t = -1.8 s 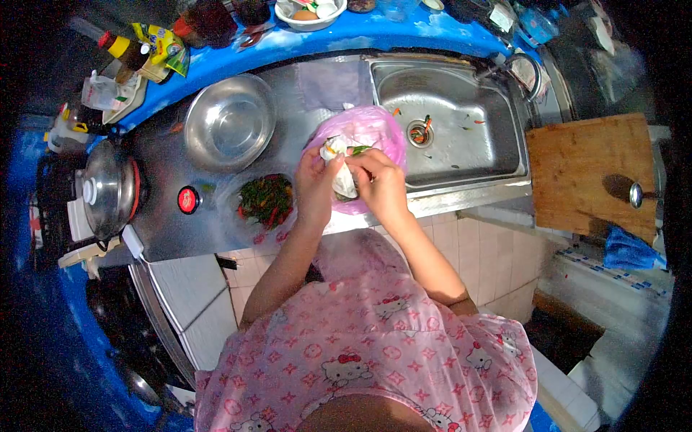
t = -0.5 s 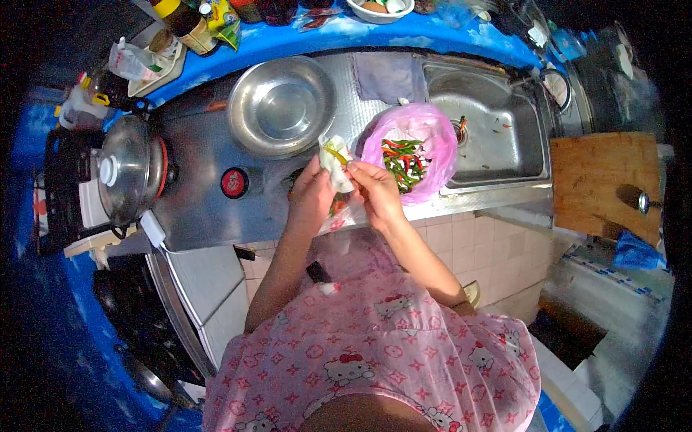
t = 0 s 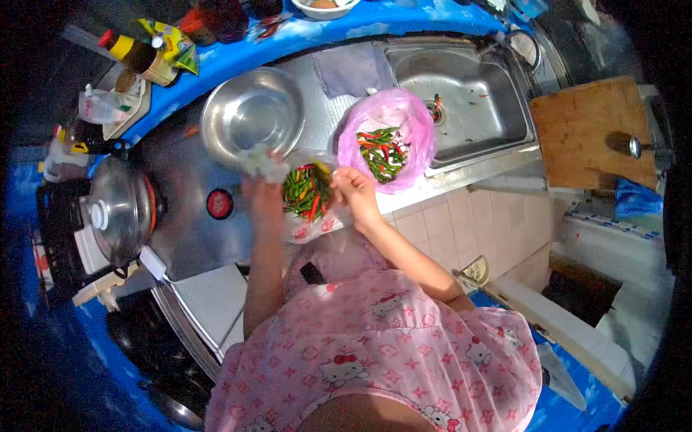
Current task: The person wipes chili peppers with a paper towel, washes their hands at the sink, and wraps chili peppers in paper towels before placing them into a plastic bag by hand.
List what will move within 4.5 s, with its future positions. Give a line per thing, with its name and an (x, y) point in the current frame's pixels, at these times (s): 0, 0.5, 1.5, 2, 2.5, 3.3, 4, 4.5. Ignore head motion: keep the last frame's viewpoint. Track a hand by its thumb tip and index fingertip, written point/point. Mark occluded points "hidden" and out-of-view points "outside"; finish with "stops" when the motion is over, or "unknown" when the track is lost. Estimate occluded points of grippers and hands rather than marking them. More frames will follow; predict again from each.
crumpled white paper towel: (264, 165) (357, 148) (380, 131) (373, 154) (362, 143) (271, 171) (307, 168) (349, 149)
pink plastic bag of chilies: (386, 141) (387, 142) (390, 127) (396, 140) stops
red chili pepper: hidden hidden hidden hidden (394, 130) (337, 174) hidden hidden
left hand: (261, 171)/(256, 153) (353, 150)/(353, 140) (372, 135)/(374, 128) (369, 156)/(372, 147) (366, 154)/(362, 135) (268, 167)/(266, 159) (303, 165)/(309, 155) (344, 148)/(348, 140)
right hand: (337, 176)/(332, 178) (423, 135)/(436, 130) (425, 133)/(436, 117) (401, 151)/(405, 145) (416, 139)/(409, 132) (354, 185)/(355, 182) (399, 160)/(405, 155) (391, 160)/(396, 155)

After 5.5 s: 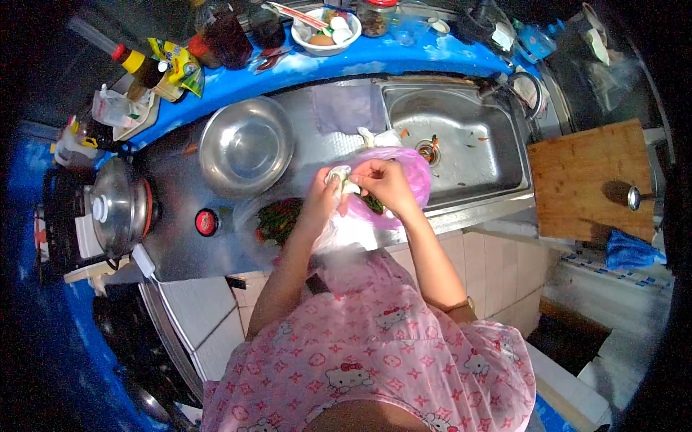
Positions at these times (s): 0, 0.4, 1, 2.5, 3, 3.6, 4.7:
crumpled white paper towel: (342, 184) (338, 193) (264, 208) (332, 206) (282, 221) (262, 232) (246, 238)
red chili pepper: (350, 178) (342, 193) (300, 216) hidden hidden hidden hidden
green chili pepper: hidden hidden hidden (346, 193) (290, 218) (269, 232) (277, 240)
left hand: (337, 177)/(342, 174) (337, 188)/(343, 188) (252, 200)/(266, 192) (334, 202)/(340, 193) (279, 214)/(283, 207) (259, 231)/(266, 226) (240, 235)/(247, 232)
right hand: (355, 178)/(355, 177) (354, 174)/(354, 177) (313, 220)/(313, 218) (350, 200)/(355, 191) (302, 214)/(305, 212) (281, 236)/(283, 235) (286, 242)/(288, 240)

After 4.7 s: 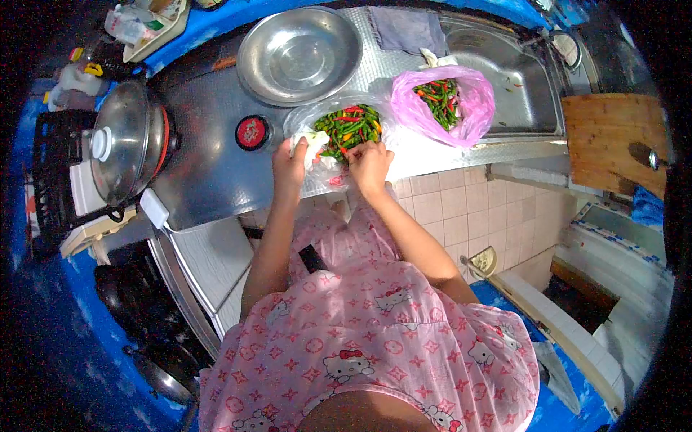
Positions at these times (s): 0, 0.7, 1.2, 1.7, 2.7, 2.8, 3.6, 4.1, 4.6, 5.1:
crumpled white paper towel: (311, 145) (375, 114) (410, 95) (463, 86) (366, 86) (351, 81) (407, 91) (444, 80) (437, 86) (330, 89)
green chili pepper: hidden hidden (454, 84) (471, 80) (435, 107) (414, 118) hidden hidden hidden hidden
green chili pepper: hidden hidden hidden hidden hidden hidden hidden (449, 80) (425, 86) (389, 113)
left hand: (305, 139)/(311, 138) (371, 105)/(369, 101) (408, 90)/(404, 90) (460, 87)/(460, 84) (364, 75)/(362, 67) (347, 74)/(343, 66) (391, 83)/(397, 83) (450, 104)/(443, 79) (438, 95)/(431, 81) (334, 87)/(325, 81)
right hand: (352, 156)/(355, 154) (455, 125)/(459, 117) (455, 87)/(452, 87) (476, 89)/(481, 78) (448, 113)/(445, 118) (430, 123)/(427, 124) (452, 94)/(455, 88) (469, 91)/(467, 74) (458, 93)/(460, 94) (407, 115)/(407, 114)

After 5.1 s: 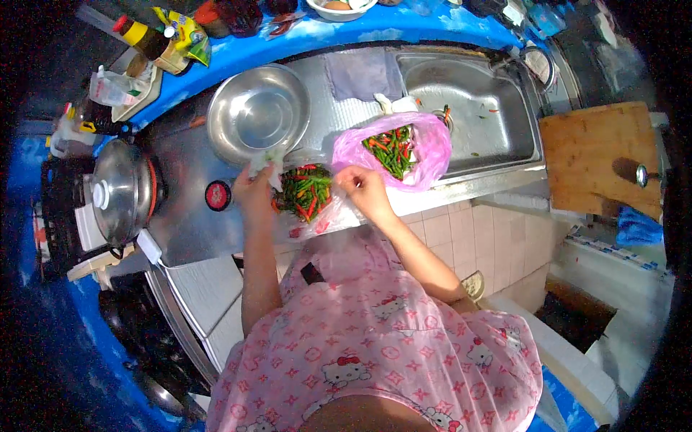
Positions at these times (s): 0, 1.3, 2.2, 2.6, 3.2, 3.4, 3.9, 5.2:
crumpled white paper towel: (267, 165) (375, 147) (363, 155) (358, 153) (323, 171) (311, 184) (262, 166) (376, 164)
green chili pepper: hidden (374, 151) (366, 155) (358, 161) (320, 173) (310, 180) hidden hidden
left hand: (269, 165)/(264, 157) (374, 157)/(371, 145) (365, 163)/(364, 151) (360, 177)/(357, 152) (321, 177)/(319, 168) (307, 189)/(306, 180) (257, 170)/(255, 161) (372, 169)/(371, 161)
right hand: (339, 181)/(339, 180) (391, 163)/(392, 152) (376, 167)/(381, 151) (375, 166)/(375, 158) (342, 181)/(344, 177) (330, 189)/(330, 187) (362, 167)/(364, 166) (395, 168)/(394, 155)

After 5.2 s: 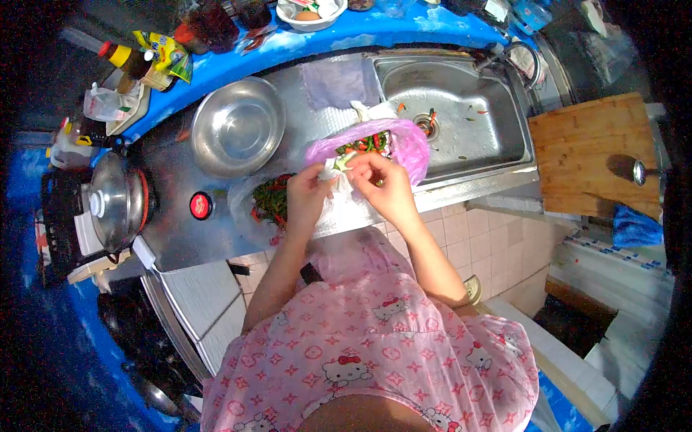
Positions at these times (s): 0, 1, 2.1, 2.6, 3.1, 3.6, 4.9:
crumpled white paper towel: (337, 174) (306, 183) (274, 174) (333, 163) (312, 168) (227, 180) (321, 159)
green chili pepper: (343, 164) (303, 183) hidden hidden hidden hidden hidden
green chili pepper: hidden hidden hidden (338, 157) (309, 172) (281, 199) hidden
left hand: (334, 178)/(333, 171) (306, 186)/(305, 175) (267, 181)/(267, 169) (340, 176)/(333, 160) (312, 177)/(305, 160) (226, 182)/(222, 174) (322, 165)/(321, 158)
right hand: (352, 178)/(350, 165) (318, 196)/(316, 190) (362, 161)/(368, 158) (347, 169)/(345, 166) (329, 168)/(330, 184) (291, 200)/(295, 194) (380, 167)/(378, 166)

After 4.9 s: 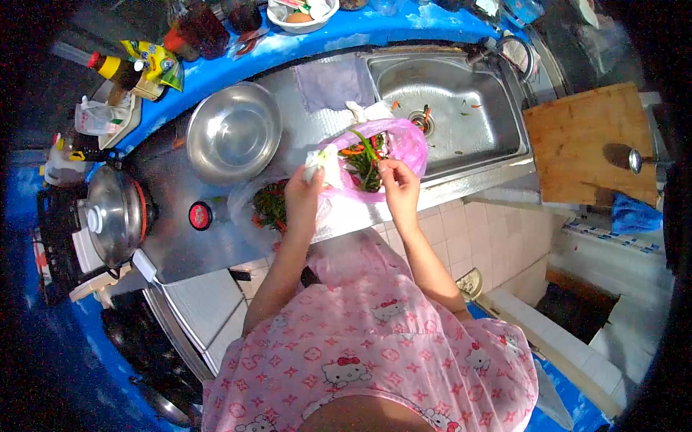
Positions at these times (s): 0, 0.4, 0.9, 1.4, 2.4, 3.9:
crumpled white paper towel: (322, 164) (339, 171) (294, 178) (229, 196) (279, 177) (281, 152)
long curved green chili pepper: (365, 145) (329, 156) (276, 175) (274, 202) hidden hidden
left hand: (324, 170)/(322, 162) (341, 171)/(338, 162) (297, 197)/(292, 176) (229, 199)/(228, 190) (274, 183)/(277, 174) (281, 156)/(276, 149)
right hand: (381, 169)/(379, 167) (355, 182)/(356, 180) (328, 193)/(328, 190) (298, 210)/(302, 214) (373, 171)/(381, 168) (328, 160)/(326, 156)

